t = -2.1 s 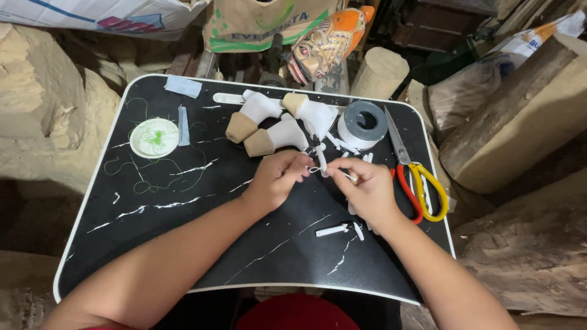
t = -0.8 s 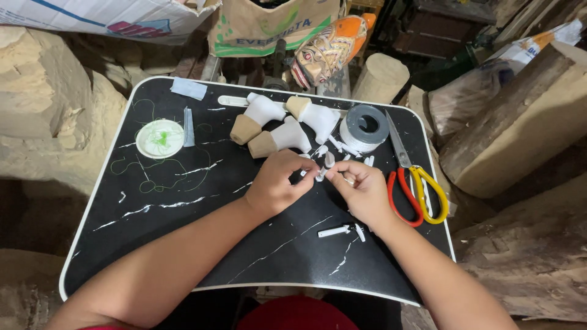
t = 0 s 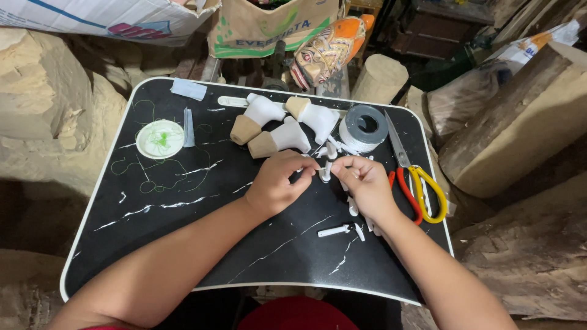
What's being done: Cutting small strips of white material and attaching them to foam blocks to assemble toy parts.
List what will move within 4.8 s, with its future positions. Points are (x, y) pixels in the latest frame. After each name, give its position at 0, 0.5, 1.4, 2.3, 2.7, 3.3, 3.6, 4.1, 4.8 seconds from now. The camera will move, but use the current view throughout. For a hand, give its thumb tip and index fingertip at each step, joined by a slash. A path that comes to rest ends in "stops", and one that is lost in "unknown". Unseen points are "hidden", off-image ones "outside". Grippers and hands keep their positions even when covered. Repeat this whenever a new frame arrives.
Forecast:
jointed white puppet arm with string: (327, 167) (326, 170) (312, 190) (319, 194) (317, 197) (320, 198) (317, 195) (323, 199) (333, 183)
left hand: (312, 166)/(317, 168) (315, 170)/(320, 168) (315, 173)/(313, 179) (320, 180)/(309, 184) (316, 185)/(301, 196) (312, 182)/(301, 195) (311, 181)/(301, 192) (318, 190)/(304, 201) (316, 169)/(324, 193)
right hand: (334, 166)/(331, 166) (333, 171)/(330, 172) (316, 185)/(313, 178) (322, 183)/(320, 180) (318, 190)/(320, 186) (323, 191)/(324, 190) (321, 191)/(321, 178) (323, 194)/(322, 198) (348, 195)/(332, 175)

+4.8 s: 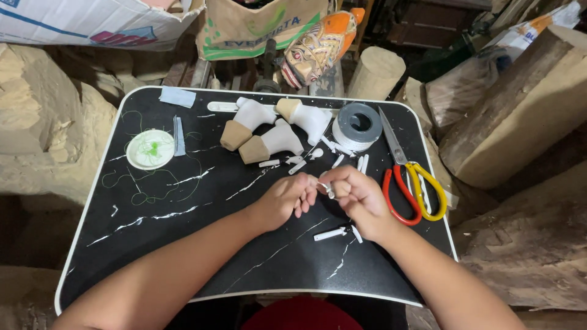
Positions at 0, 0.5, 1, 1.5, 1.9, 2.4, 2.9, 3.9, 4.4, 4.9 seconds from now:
jointed white puppet arm with string: (325, 187) (315, 196) (308, 191) (313, 184) (311, 184) (321, 185) (314, 182) (314, 181) (308, 178) (310, 179)
left hand: (307, 173)/(317, 197) (309, 176)/(328, 174) (310, 177)/(308, 163) (315, 180)/(316, 164) (312, 182)/(315, 163) (319, 190)/(324, 178) (318, 181)/(319, 170) (317, 183)/(320, 169) (310, 175)/(312, 164) (313, 176)/(315, 164)
right hand: (339, 200)/(322, 179) (318, 206)/(307, 194) (315, 197)/(319, 185) (318, 190)/(312, 185) (319, 195)/(315, 189) (321, 196)/(324, 198) (331, 188)/(330, 187) (317, 188)/(323, 190) (346, 165)/(338, 191) (318, 185)/(320, 184)

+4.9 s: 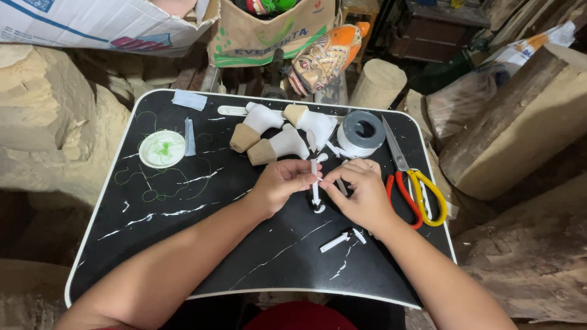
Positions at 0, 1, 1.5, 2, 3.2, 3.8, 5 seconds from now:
jointed white puppet arm with string: (315, 180) (318, 176) (315, 178) (320, 184) (328, 191) (324, 189) (315, 195)
left hand: (318, 177)/(319, 166) (323, 176)/(320, 176) (311, 180)/(272, 144) (317, 185)/(321, 167) (327, 191)/(325, 187) (319, 179)/(317, 178) (312, 173)/(318, 175)
right hand: (323, 184)/(325, 184) (329, 180)/(332, 180) (327, 182)/(330, 182) (324, 182)/(326, 185) (328, 178)/(329, 180) (318, 201)/(333, 187) (320, 192)/(319, 192)

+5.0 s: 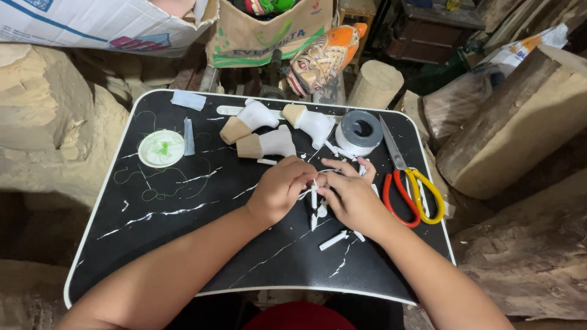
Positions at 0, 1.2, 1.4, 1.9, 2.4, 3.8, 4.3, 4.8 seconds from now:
jointed white puppet arm with string: (314, 193) (314, 192) (311, 191) (313, 190) (311, 189) (315, 183) (310, 179) (310, 185)
left hand: (310, 171)/(317, 174) (305, 182)/(305, 185) (303, 178)/(309, 177) (305, 173)/(310, 175) (310, 176)/(309, 185) (313, 186)/(313, 175) (320, 185)/(317, 166) (312, 168)/(316, 171)
right hand: (318, 190)/(318, 190) (311, 195)/(310, 189) (307, 194)/(308, 189) (311, 192)/(310, 188) (315, 192)/(313, 194) (319, 183)/(333, 177) (323, 180)/(342, 172) (315, 180)/(317, 173)

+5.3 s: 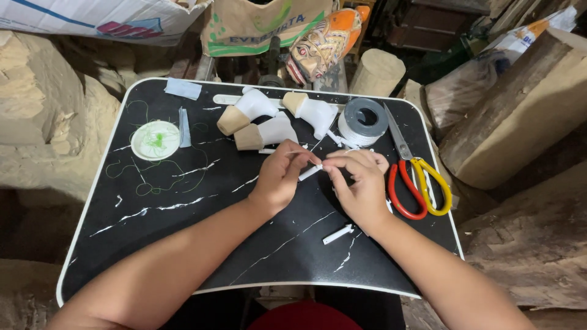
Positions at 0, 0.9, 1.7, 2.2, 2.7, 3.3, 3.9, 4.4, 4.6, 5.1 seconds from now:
jointed white puppet arm with string: (313, 171) (316, 182) (322, 188) (323, 186) (320, 187) (320, 180) (318, 181) (312, 169) (310, 168) (307, 167)
left hand: (309, 150)/(315, 157) (311, 167)/(313, 172) (320, 173)/(319, 174) (322, 173)/(317, 173) (317, 168)/(311, 169) (310, 165)/(314, 161) (312, 167)/(319, 165) (301, 163)/(307, 165) (295, 157)/(298, 160) (276, 146)/(290, 147)
right hand: (325, 165)/(323, 163) (322, 170)/(328, 151) (327, 171)/(341, 140) (323, 170)/(326, 164) (326, 176)/(315, 163) (328, 169)/(321, 171) (326, 170)/(321, 171) (323, 171)/(318, 170) (327, 168)/(324, 169) (334, 170)/(326, 170)

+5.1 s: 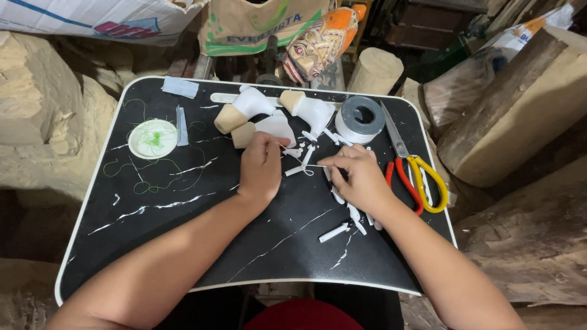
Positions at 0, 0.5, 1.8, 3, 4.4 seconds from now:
jointed white puppet arm with string: (304, 165) (306, 166) (311, 179) (317, 194) (320, 187)
left hand: (272, 145)/(286, 146) (265, 138)/(273, 146) (301, 154)/(313, 151) (320, 182)/(283, 120) (317, 178)/(304, 149)
right hand: (330, 168)/(322, 168) (331, 173)/(324, 172) (329, 179)/(338, 182) (323, 170)/(317, 170) (328, 170)/(321, 171)

